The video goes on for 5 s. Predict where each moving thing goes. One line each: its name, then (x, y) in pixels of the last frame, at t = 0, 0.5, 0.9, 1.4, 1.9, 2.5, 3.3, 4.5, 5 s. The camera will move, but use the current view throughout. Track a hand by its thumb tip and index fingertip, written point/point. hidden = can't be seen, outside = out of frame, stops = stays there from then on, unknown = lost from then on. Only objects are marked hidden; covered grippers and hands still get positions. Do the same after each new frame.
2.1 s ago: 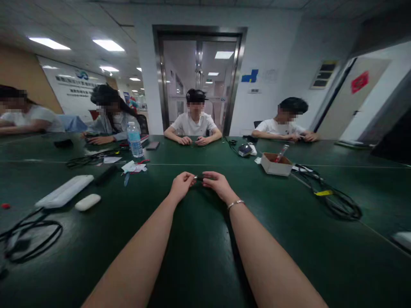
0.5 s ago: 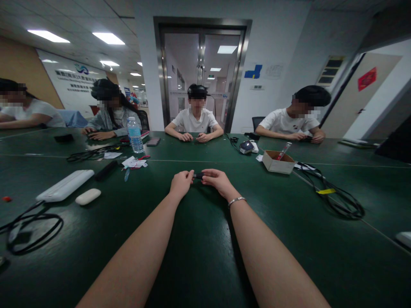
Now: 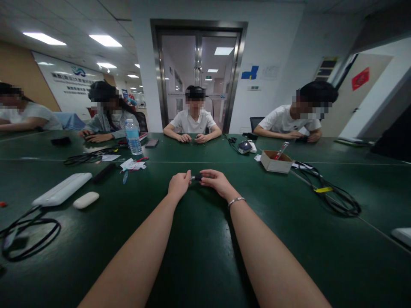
left hand: (191, 170)/(190, 184) (193, 173)/(193, 180) (193, 172)/(193, 175) stops

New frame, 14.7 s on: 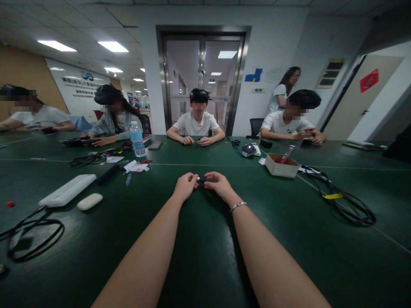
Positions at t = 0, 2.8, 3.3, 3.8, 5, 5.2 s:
left hand: (198, 175)/(198, 180) (201, 184)/(202, 180) (201, 184)/(203, 180) (201, 183)/(203, 179) (198, 173)/(200, 177) (198, 172)/(200, 177)

